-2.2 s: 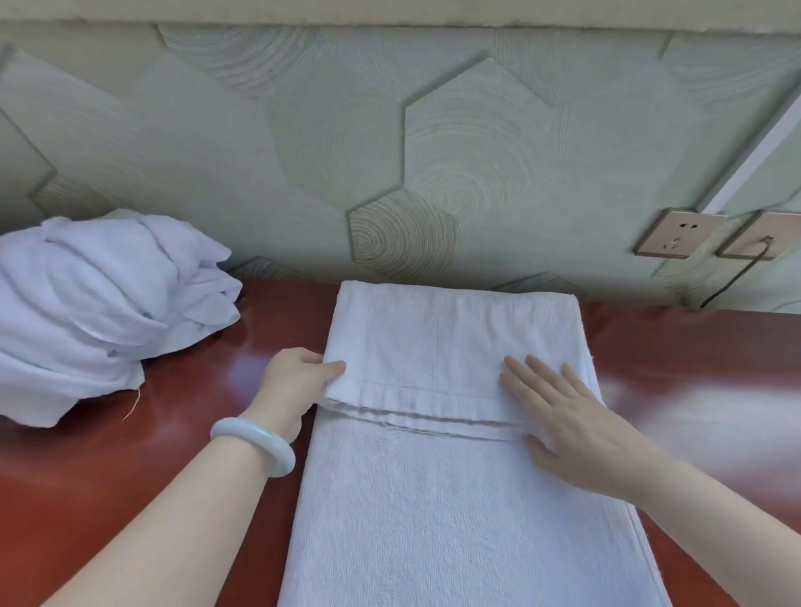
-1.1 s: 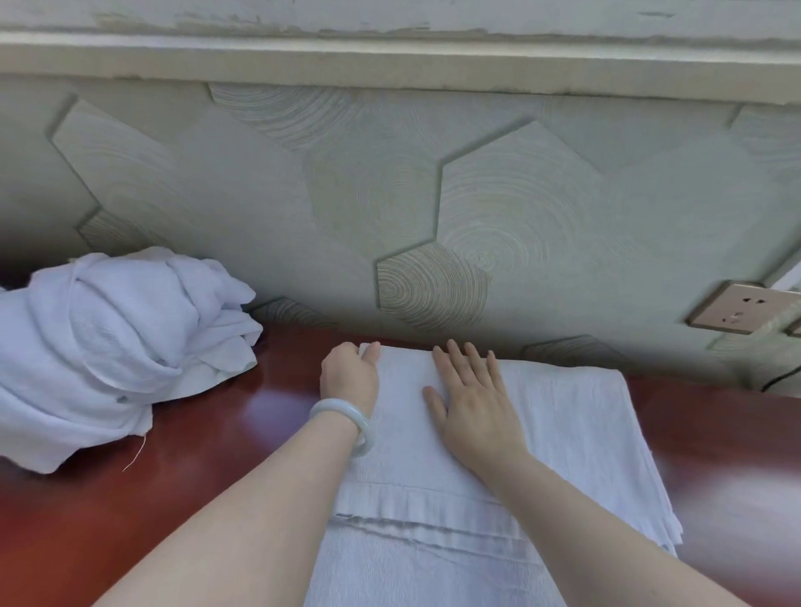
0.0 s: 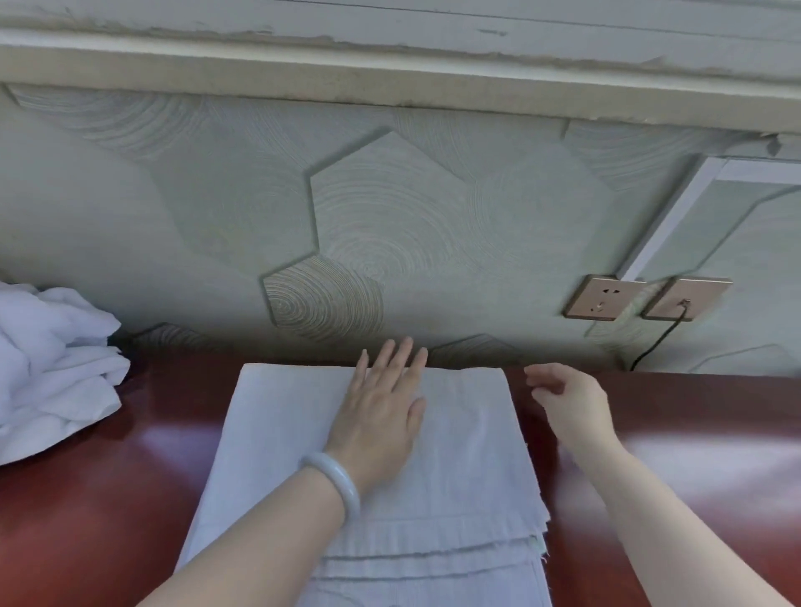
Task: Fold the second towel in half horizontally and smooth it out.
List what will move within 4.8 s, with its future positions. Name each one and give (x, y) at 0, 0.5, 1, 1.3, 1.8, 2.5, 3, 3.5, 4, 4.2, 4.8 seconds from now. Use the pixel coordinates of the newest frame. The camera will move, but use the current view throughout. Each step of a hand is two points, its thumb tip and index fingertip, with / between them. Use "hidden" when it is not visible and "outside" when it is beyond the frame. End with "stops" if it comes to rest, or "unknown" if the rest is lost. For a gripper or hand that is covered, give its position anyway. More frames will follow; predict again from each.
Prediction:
white folded towel: (369, 513) (374, 508) (374, 512) (373, 514) (386, 525) outside outside outside (361, 558) (357, 568) (361, 517)
left hand: (417, 395)/(417, 352) (431, 419)/(437, 372) (434, 430)/(450, 391) (433, 427)/(428, 373) (348, 417)/(333, 369) (279, 520)/(285, 458) outside outside (205, 489)/(196, 473) (201, 485)/(212, 465) (221, 420)/(206, 432)
right hand: (540, 396)/(523, 374) (505, 395)/(484, 369) (516, 390)/(503, 375) (440, 394)/(454, 372) (435, 407)/(458, 364) (417, 522)/(427, 460) outside outside (485, 478)/(495, 448) (487, 472)/(490, 455) (469, 423)/(478, 423)

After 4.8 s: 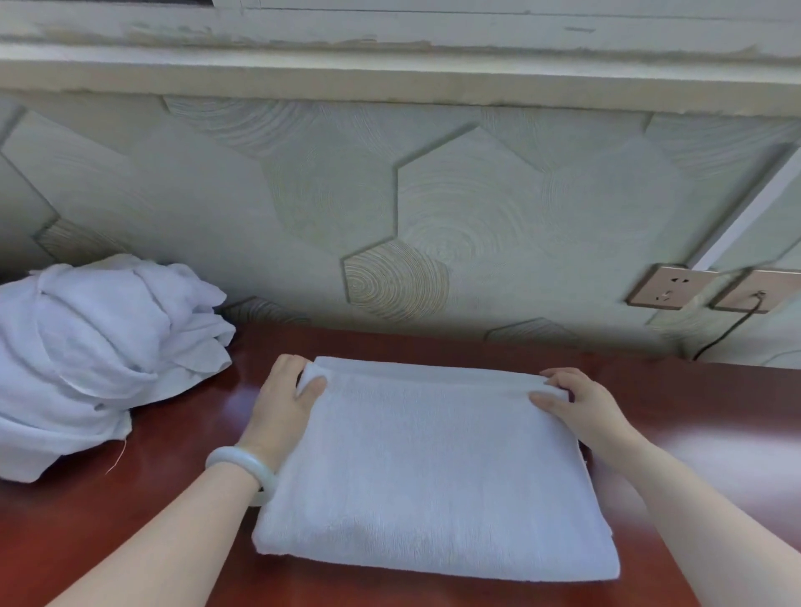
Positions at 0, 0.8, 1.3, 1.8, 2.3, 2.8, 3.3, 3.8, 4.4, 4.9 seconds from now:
white folded towel: (436, 469) (448, 513) (444, 515) (444, 513) (444, 534) (447, 532) (443, 505) (438, 497) (440, 486) (434, 468)
left hand: (317, 379)/(307, 388) (304, 452)/(292, 475) (303, 468)/(312, 471) (318, 432)/(311, 425) (311, 463)/(299, 464) (321, 451)/(312, 466) (315, 413)/(321, 426) (336, 407)/(353, 420) (312, 373)/(358, 400) (321, 374)/(337, 393)
right hand: (532, 398)/(540, 399) (568, 438)/(566, 433) (562, 463)/(574, 455) (541, 434)/(551, 429) (596, 464)/(598, 469) (567, 454)/(581, 469) (555, 418)/(556, 434) (556, 398)/(535, 392) (541, 410)/(542, 430) (539, 376)/(524, 376)

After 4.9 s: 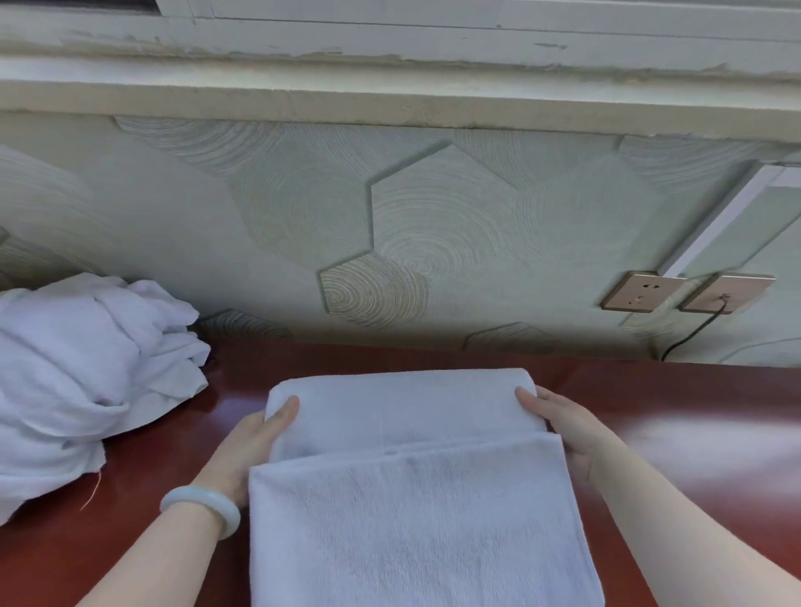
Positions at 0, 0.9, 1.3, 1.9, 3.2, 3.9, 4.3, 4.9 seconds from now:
white folded towel: (416, 488) (417, 486) (423, 510) (423, 536) (424, 507) stops
left hand: (299, 400)/(316, 416) (304, 434)/(311, 421) (326, 424)/(312, 387) (356, 494)/(352, 440) (286, 411)/(279, 426) (272, 515)/(256, 536) (269, 509)/(257, 530) (272, 503)/(278, 536)
right hand: (516, 391)/(502, 388) (508, 409)/(504, 409) (501, 406)/(501, 385) (482, 460)/(486, 420) (538, 402)/(532, 416) (564, 507)/(559, 509) (569, 532)/(564, 532) (549, 497)/(574, 514)

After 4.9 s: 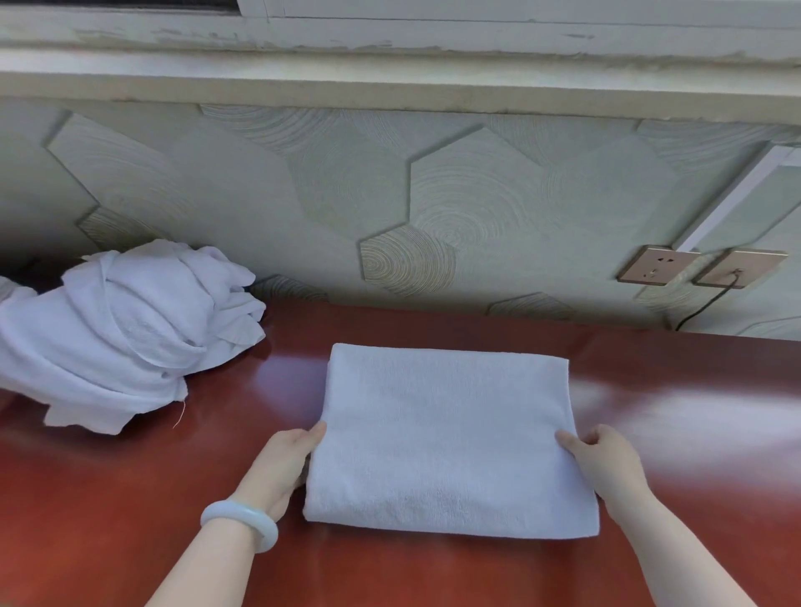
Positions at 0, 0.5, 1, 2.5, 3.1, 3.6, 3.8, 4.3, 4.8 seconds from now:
white folded towel: (451, 441) (444, 441) (448, 441) (450, 436) (437, 415) (432, 416) (441, 419) (439, 427) (435, 426)
left hand: (327, 427)/(331, 453) (329, 439)/(331, 444) (331, 442)/(322, 435) (380, 375)/(370, 338) (320, 477)/(310, 467) (302, 472)/(299, 466) (354, 417)/(342, 384) (442, 396)/(437, 358) (537, 428)/(544, 389)
right hand: (557, 437)/(578, 452) (520, 416)/(527, 384) (496, 379)/(510, 336) (518, 388)/(528, 355) (335, 377)/(332, 347) (336, 379)/(329, 349) (358, 366)/(358, 330) (549, 380)/(543, 365) (570, 468)/(585, 494)

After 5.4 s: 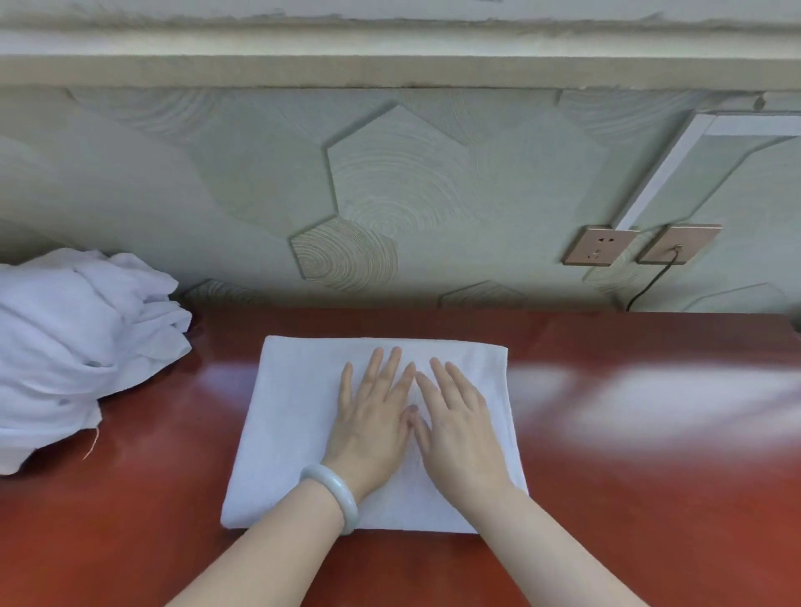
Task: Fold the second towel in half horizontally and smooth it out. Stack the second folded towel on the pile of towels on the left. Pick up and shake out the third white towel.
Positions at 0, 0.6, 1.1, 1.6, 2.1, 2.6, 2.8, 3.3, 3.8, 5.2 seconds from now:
white folded towel: (379, 434) (399, 437) (409, 436) (295, 376) (51, 330) outside outside outside outside outside
white towel: (78, 338) (78, 338) (78, 338) (78, 338) (78, 338) (78, 338) (78, 338) (78, 338) (147, 356) (104, 275)
left hand: (408, 403)/(410, 367) (329, 391)/(330, 347) (277, 418)/(261, 426) (17, 387)/(34, 391) outside outside outside outside outside outside
right hand: (418, 408)/(422, 376) (436, 371)/(447, 335) (479, 418)/(494, 430) (292, 319)/(303, 316) outside outside outside outside outside/(21, 282) outside

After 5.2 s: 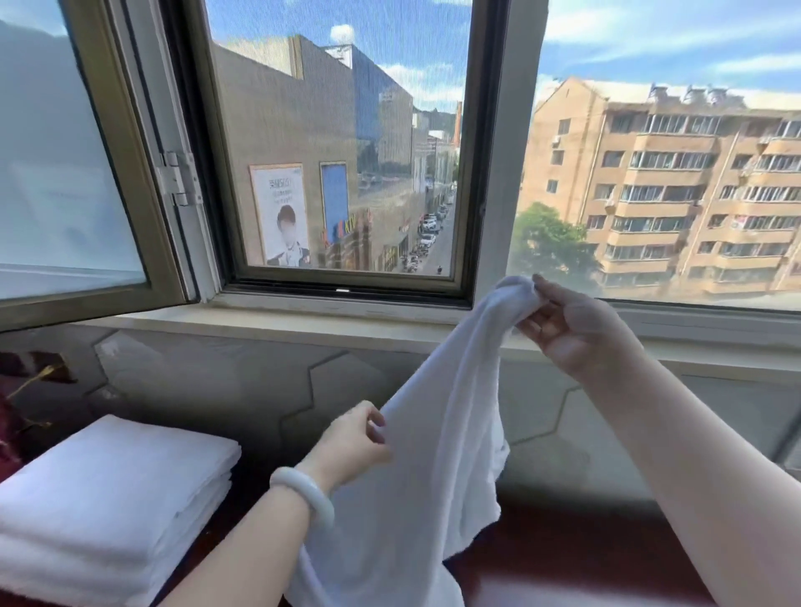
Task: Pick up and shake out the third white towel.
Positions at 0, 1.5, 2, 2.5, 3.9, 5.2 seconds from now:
white towel: (419, 463) (470, 528) (695, 475) (669, 582) (647, 596) (704, 396)
white towel with loose thread: hidden (338, 569) (427, 546) (429, 596) (398, 542) hidden
left hand: (393, 453)/(385, 432) (476, 480)/(489, 487) (487, 535)/(479, 533) (527, 596)/(529, 532) (623, 536)/(623, 557) (617, 218)/(626, 226)
right hand: (529, 280)/(520, 289) (481, 499)/(465, 502) (752, 371)/(724, 378) (617, 590)/(605, 509) outside outside

